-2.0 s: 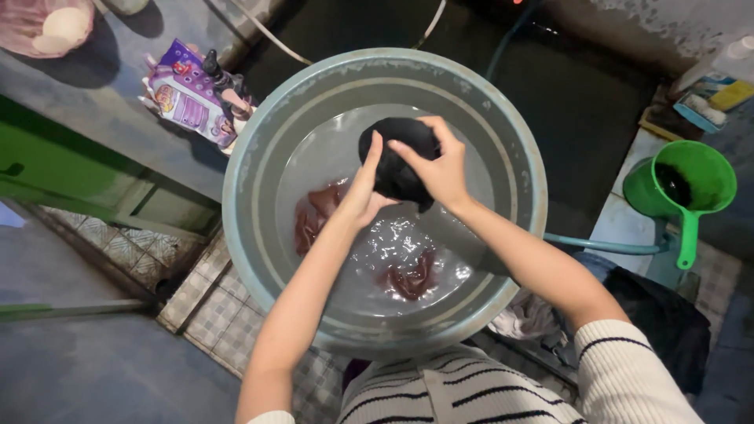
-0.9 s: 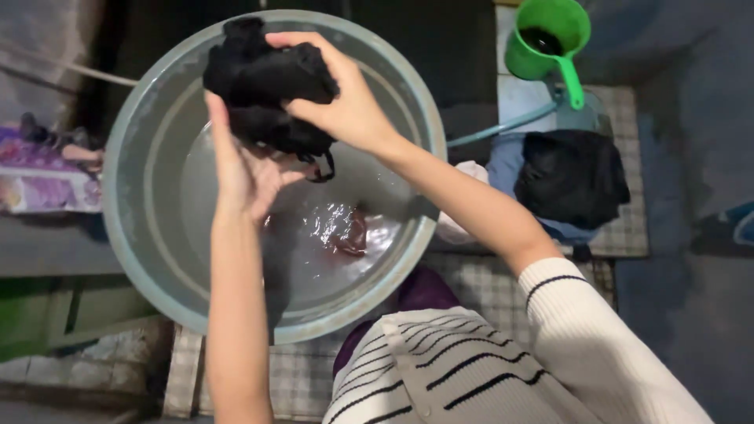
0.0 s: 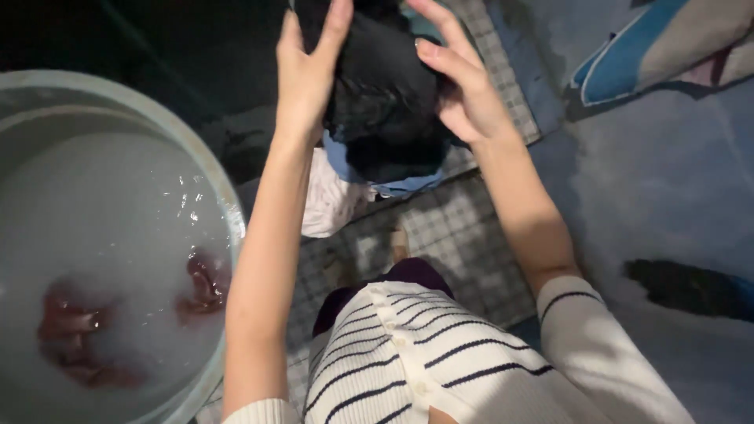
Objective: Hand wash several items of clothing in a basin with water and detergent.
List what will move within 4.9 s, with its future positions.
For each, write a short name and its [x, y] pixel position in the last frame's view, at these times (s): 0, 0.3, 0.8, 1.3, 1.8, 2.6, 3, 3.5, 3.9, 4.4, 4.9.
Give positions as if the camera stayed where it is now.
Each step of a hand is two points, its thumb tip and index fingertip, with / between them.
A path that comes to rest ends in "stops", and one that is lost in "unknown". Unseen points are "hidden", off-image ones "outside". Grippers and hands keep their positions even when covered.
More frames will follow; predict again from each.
large black garment: [377, 77] [421, 104] [413, 109] [421, 130] stops
maroon garment: [88, 330] [88, 330] [88, 330] [88, 330] [88, 330] [88, 330] [88, 330] [121, 294] [80, 355] [20, 242] [136, 298]
left hand: [337, 15]/[305, 9] [405, 58]/[384, 46] [376, 99]/[359, 107] [374, 104]/[352, 90] [386, 126]/[358, 106] [276, 207]/[224, 176] [157, 340]/[98, 339] [148, 373]/[110, 370] [174, 345]/[109, 348] [125, 292]/[109, 284] [68, 307]/[81, 312]
right hand: [407, 80]/[410, 4] [451, 90]/[457, 35] [437, 106]/[448, 55] [430, 114]/[443, 65] [407, 159]/[409, 98] [285, 206]/[253, 165] [187, 298]/[135, 286] [243, 279]/[225, 277] [35, 340]/outside outside [128, 274]/[68, 267]

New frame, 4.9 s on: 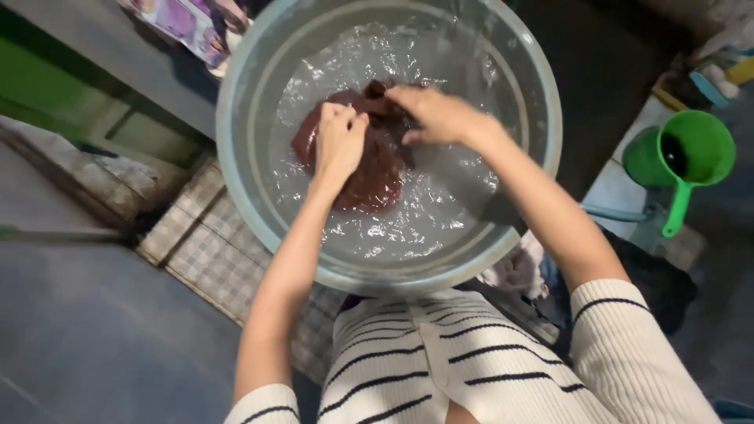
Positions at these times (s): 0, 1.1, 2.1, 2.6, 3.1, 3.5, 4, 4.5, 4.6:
maroon garment: [365, 147] [407, 87] [420, 55] [393, 62] [369, 68] [430, 79] [434, 65] [437, 85] [423, 110]
left hand: [364, 113]/[355, 121] [315, 61]/[313, 48] outside unknown
right hand: [410, 137]/[396, 96] [486, 27]/[482, 1] [454, 74]/[453, 34] [423, 136]/[438, 33] [412, 122]/[420, 82] [433, 51]/[453, 52] unknown

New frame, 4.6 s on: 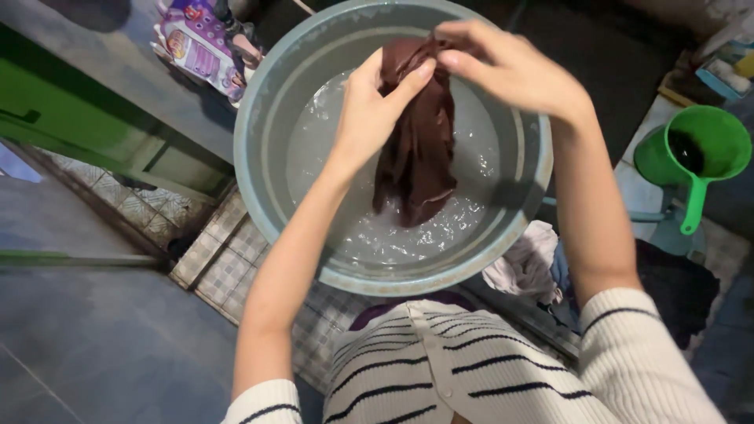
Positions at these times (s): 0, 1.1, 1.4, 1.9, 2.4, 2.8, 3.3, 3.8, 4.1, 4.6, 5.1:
maroon garment: [418, 124] [393, 62] [384, 72] [430, 77] [423, 107] [429, 122] [452, 125] [616, 157] outside [722, 290] [660, 281]
left hand: [425, 67]/[421, 53] [357, 67]/[342, 32] [360, 65]/[352, 38] [418, 140]/[407, 9] [413, 123]/[416, 67] [413, 141]/[416, 99] [405, 143]/[450, 75] [523, 125]/[595, 89] [679, 204]/[753, 193] [606, 273]/[629, 263] [632, 322]/[657, 268]
right hand: [452, 75]/[455, 32] [459, 16]/[456, 15] [436, 102]/[452, 16] [430, 99]/[449, 33] [408, 143]/[425, 65] [416, 147]/[423, 121] [451, 144]/[453, 97] [597, 160]/[643, 128] [742, 260]/outside [687, 324]/[706, 274] [635, 304]/[665, 272]

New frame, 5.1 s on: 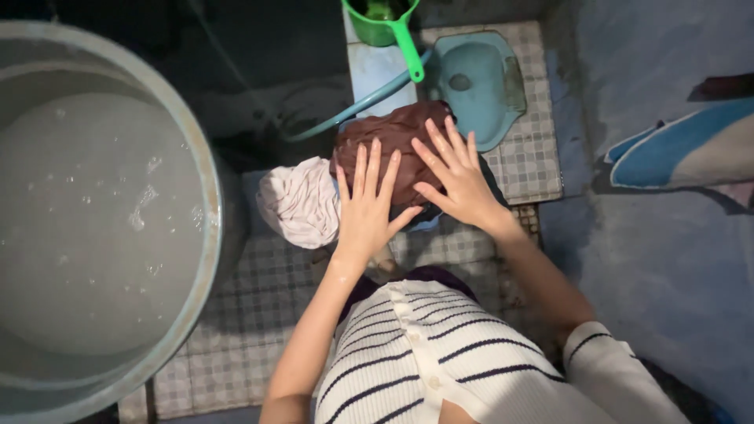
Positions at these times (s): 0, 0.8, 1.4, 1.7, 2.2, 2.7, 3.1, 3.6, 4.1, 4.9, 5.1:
green plastic water dipper: [379, 16] [379, 16] [379, 16] [380, 7] outside [117, 166] outside outside [153, 365] [177, 306] [158, 321]
left hand: [420, 207]/[395, 150] [270, 237]/[220, 202] [282, 224]/[248, 180] [288, 217]/[252, 174] [247, 237]/[189, 206] [182, 327]/[110, 332] [151, 379]/[78, 400] outside outside outside outside
right hand: [415, 188]/[414, 142] [276, 149]/[256, 126] [324, 135]/[308, 92] [394, 62]/[433, 50] [301, 17]/[306, 0] [199, 175]/[203, 159] [111, 222]/[122, 208] [85, 410]/[74, 407] [206, 338]/[203, 337] [217, 295]/[216, 289] [209, 303]/[201, 296]

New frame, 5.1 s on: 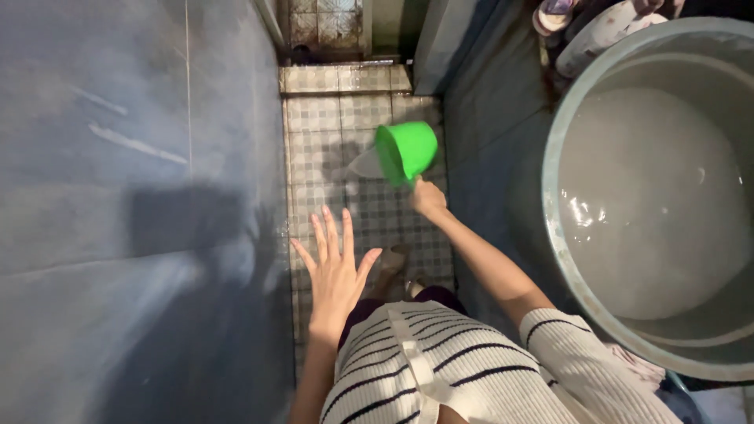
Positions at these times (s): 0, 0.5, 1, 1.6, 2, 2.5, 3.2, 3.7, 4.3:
green plastic water dipper: [405, 151] [369, 135] [498, 102] [598, 182] [622, 171] [629, 142] [406, 198] [404, 204] [413, 200]
left hand: [379, 251]/[343, 211] [391, 248]/[358, 204] [418, 254]/[377, 211] [489, 264]/[466, 209] [481, 262]/[460, 207] [446, 269]/[418, 220] [375, 280]/[334, 241] [349, 295]/[314, 254] [354, 296]/[320, 253]
right hand: [415, 193]/[418, 182] [411, 189]/[404, 157] [505, 226]/[544, 176] [570, 230]/[581, 232] [612, 223]/[614, 235] [607, 270]/[620, 268] [420, 249]/[423, 250] [413, 234]/[415, 238] [405, 225]/[410, 220]

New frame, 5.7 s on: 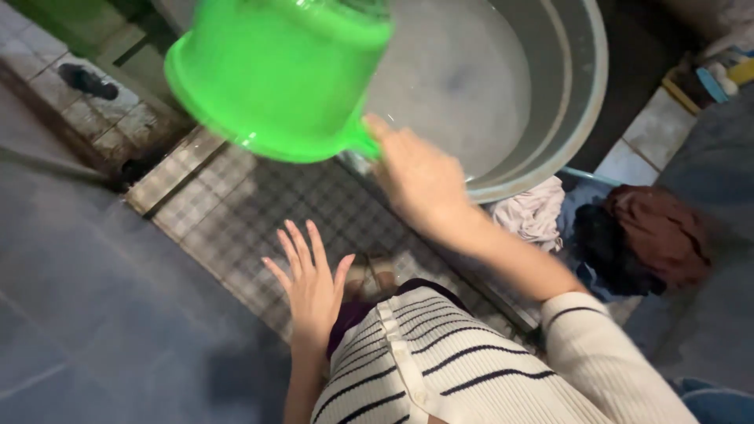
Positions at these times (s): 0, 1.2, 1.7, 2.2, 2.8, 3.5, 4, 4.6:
green plastic water dipper: [280, 73] [364, 64] stops
small black cloth: hidden [437, 98] [490, 36] [479, 7] [482, 67] [588, 103] [606, 201] hidden
left hand: [350, 255]/[306, 222] [385, 217]/[344, 177] [445, 133]/[421, 67] [440, 39]/[458, 36] [467, 39]/[479, 37] [584, 104]/[560, 122] [583, 208]/[605, 171] [578, 238]/[600, 194]
right hand: [379, 168]/[373, 118] [445, 101]/[443, 92] outside unknown

